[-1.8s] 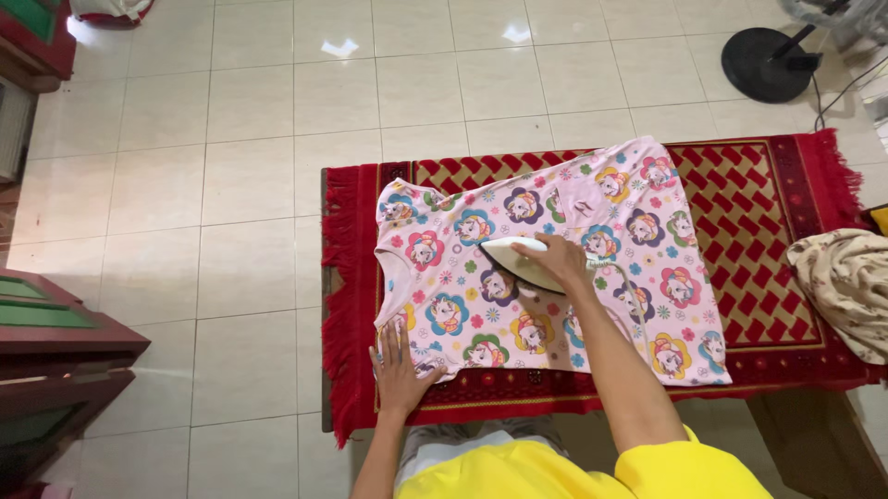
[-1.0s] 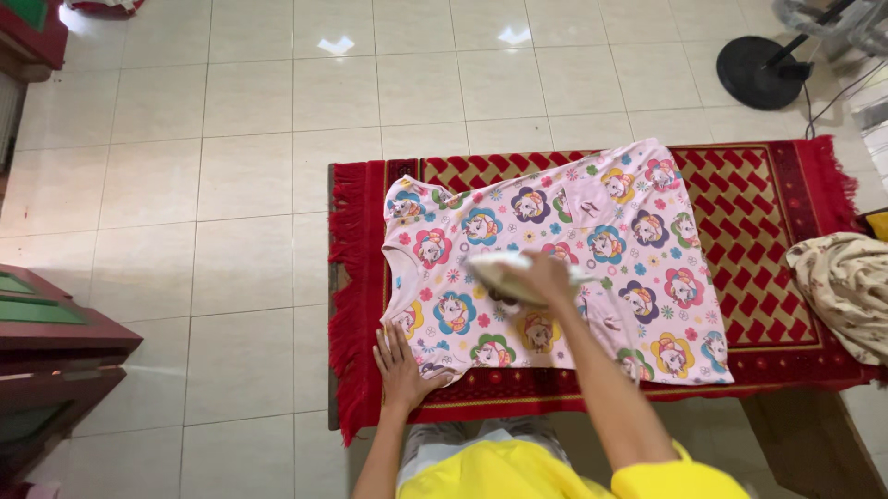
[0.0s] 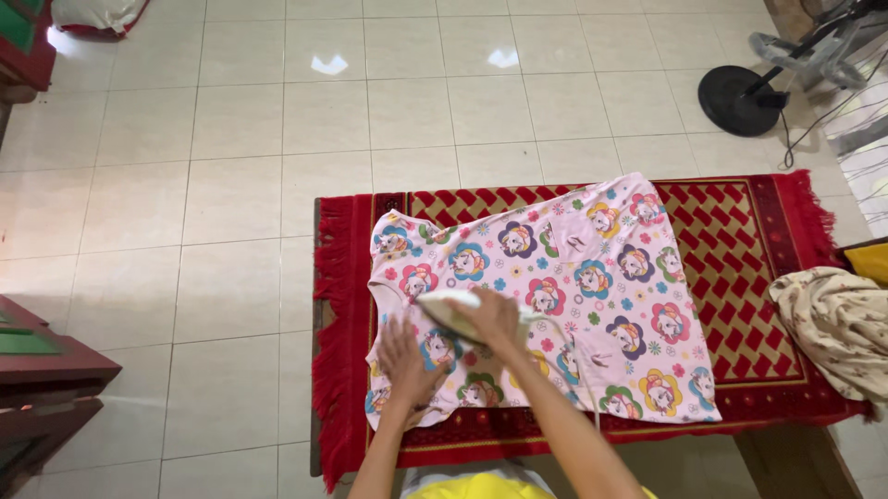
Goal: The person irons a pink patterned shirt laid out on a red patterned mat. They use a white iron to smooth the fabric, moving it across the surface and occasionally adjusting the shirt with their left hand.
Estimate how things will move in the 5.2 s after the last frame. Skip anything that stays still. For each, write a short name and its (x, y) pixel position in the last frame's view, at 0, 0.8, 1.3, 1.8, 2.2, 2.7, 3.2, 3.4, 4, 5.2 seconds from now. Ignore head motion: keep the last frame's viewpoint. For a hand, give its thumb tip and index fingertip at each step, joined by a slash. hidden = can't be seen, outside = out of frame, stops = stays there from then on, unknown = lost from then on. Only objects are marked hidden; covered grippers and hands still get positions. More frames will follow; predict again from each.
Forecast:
white clothes iron: (466, 313) (487, 263) (446, 280) (460, 267) (489, 257) (477, 312) (503, 310) (453, 342) (445, 360) (550, 312)
left hand: (454, 365)/(403, 318) (451, 357)/(402, 302) (389, 260)/(368, 252) (371, 243)/(362, 245) (394, 281)/(377, 263) (423, 339)/(405, 310) (414, 373)/(379, 346) (411, 385)/(367, 355) (408, 415)/(360, 378) (411, 403)/(372, 361)
right hand: (447, 307)/(473, 297) (471, 255)/(491, 249) (419, 280)/(438, 276) (442, 265)/(456, 266) (473, 252)/(497, 247) (461, 318)/(479, 303) (481, 311)/(501, 293) (437, 361)/(453, 339) (419, 379)/(439, 352) (532, 303)/(551, 290)

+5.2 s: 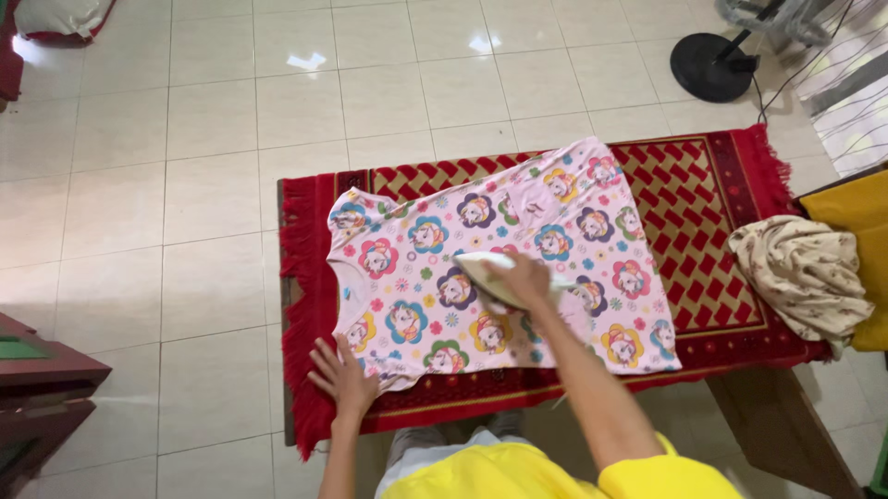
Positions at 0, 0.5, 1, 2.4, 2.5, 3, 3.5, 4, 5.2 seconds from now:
white clothes iron: (502, 277) (518, 256) (521, 261) (626, 304) (628, 321) (612, 284) (653, 281) (647, 288) (605, 175)
left hand: (376, 374)/(334, 336) (449, 341)/(385, 312) (520, 310)/(454, 279) (575, 327)/(553, 288) (580, 335)/(554, 292) (583, 341)/(554, 294) (577, 348)/(553, 300) (569, 301)/(540, 257) (567, 292)/(533, 246)
right hand: (483, 268)/(504, 257) (497, 252)/(510, 244) (503, 267)/(512, 252) (616, 283)/(621, 285) (618, 298)/(624, 297) (607, 256)/(612, 268) (651, 253)/(656, 267) (648, 280)/(659, 253) (605, 168)/(613, 147)

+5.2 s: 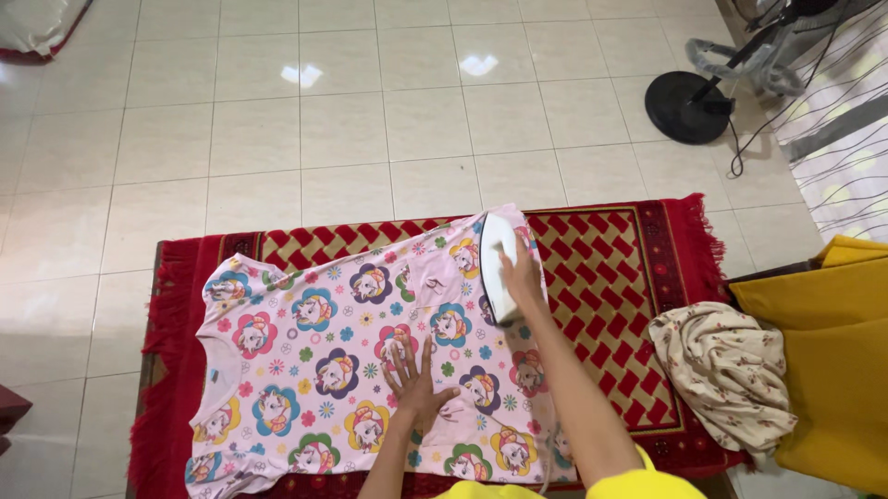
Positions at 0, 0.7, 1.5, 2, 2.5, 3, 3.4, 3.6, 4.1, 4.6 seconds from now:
white clothes iron: (504, 266) (509, 279) (505, 354) (414, 365) (459, 345) (285, 387) (361, 350) (350, 371) (363, 318) (350, 307)
right hand: (502, 259)/(514, 235) (511, 277)/(520, 252) (507, 356)/(502, 327) (417, 370)/(402, 345) (464, 352)/(462, 325) (296, 391)/(281, 373) (361, 337)/(379, 313) (351, 368)/(378, 341) (362, 306)/(384, 283) (348, 291)/(366, 274)

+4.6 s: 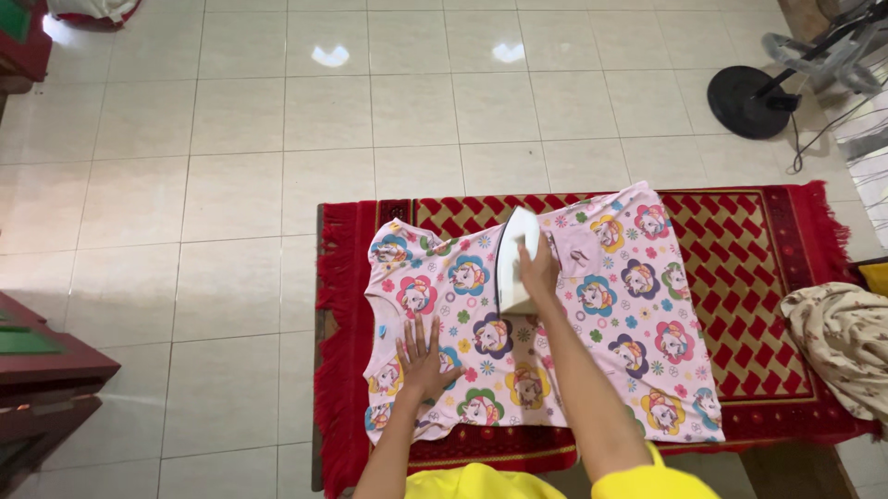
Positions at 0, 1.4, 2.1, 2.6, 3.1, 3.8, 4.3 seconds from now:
white clothes iron: (519, 262) (446, 312) (517, 351) (457, 391) (415, 421) (494, 404) (553, 348)
right hand: (521, 246)/(534, 231) (443, 304)/(450, 274) (517, 351)/(509, 319) (467, 402)/(441, 379) (427, 436)/(401, 412) (494, 403)/(500, 366) (556, 341)/(571, 318)

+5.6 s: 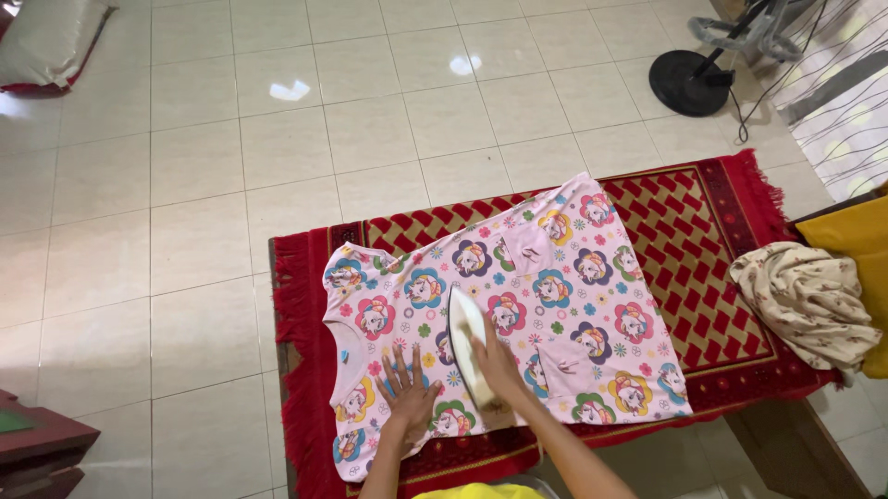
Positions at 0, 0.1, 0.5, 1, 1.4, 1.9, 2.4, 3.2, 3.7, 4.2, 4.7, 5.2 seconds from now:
white clothes iron: (473, 345) (469, 309) (459, 336) (426, 306) (424, 378) (397, 358) (370, 327) (452, 296) (486, 375) (503, 338) (552, 286) (520, 312)
left hand: (440, 383)/(414, 347) (439, 382)/(414, 347) (432, 385)/(408, 348) (398, 404)/(369, 364) (393, 395)/(372, 364) (387, 398)/(361, 368) (383, 407)/(354, 378) (380, 406)/(351, 376) (427, 391)/(402, 357) (452, 380)/(439, 345) (450, 380)/(437, 344) (467, 351)/(448, 322)
right hand: (475, 337)/(484, 309) (471, 303)/(481, 279) (461, 332)/(470, 303) (422, 293)/(431, 267) (423, 371)/(427, 339) (400, 353)/(399, 322) (365, 317)/(366, 289) (452, 280)/(464, 257) (492, 368)/(507, 341) (504, 322)/(503, 326) (567, 261)/(580, 253) (525, 287)/(533, 280)

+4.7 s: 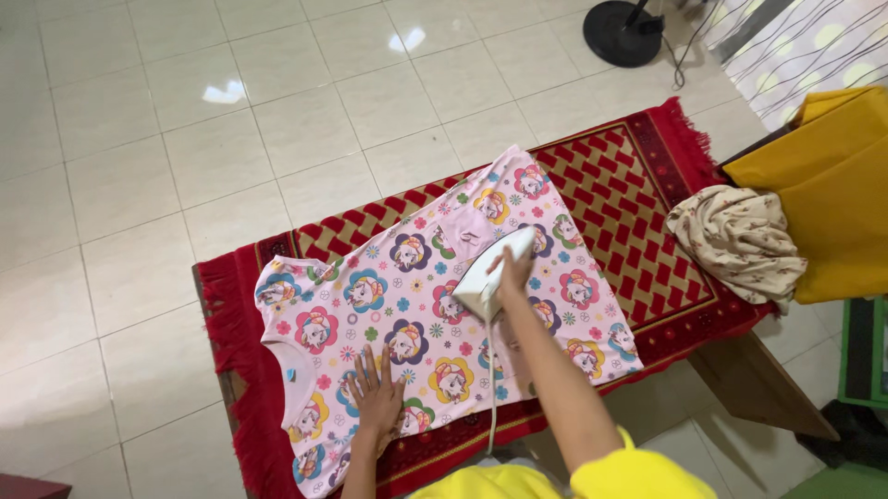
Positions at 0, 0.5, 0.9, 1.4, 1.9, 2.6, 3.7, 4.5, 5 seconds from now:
white clothes iron: (493, 273) (463, 304) (522, 242) (537, 266) (522, 251) (520, 244) (575, 233) (527, 303) (575, 272)
left hand: (402, 381)/(383, 347) (415, 350)/(392, 324) (419, 346)/(393, 319) (471, 306)/(440, 275) (487, 294)/(448, 267) (487, 296)/(448, 267) (487, 292)/(448, 265) (444, 344)/(423, 320) (399, 375)/(375, 352)
right hand: (503, 247)/(517, 236) (464, 278)/(474, 269) (526, 221)/(526, 225) (533, 248)/(529, 249) (517, 243)/(516, 236) (506, 232)/(511, 223) (564, 224)/(571, 225) (520, 306)/(521, 291) (568, 265)/(570, 262)

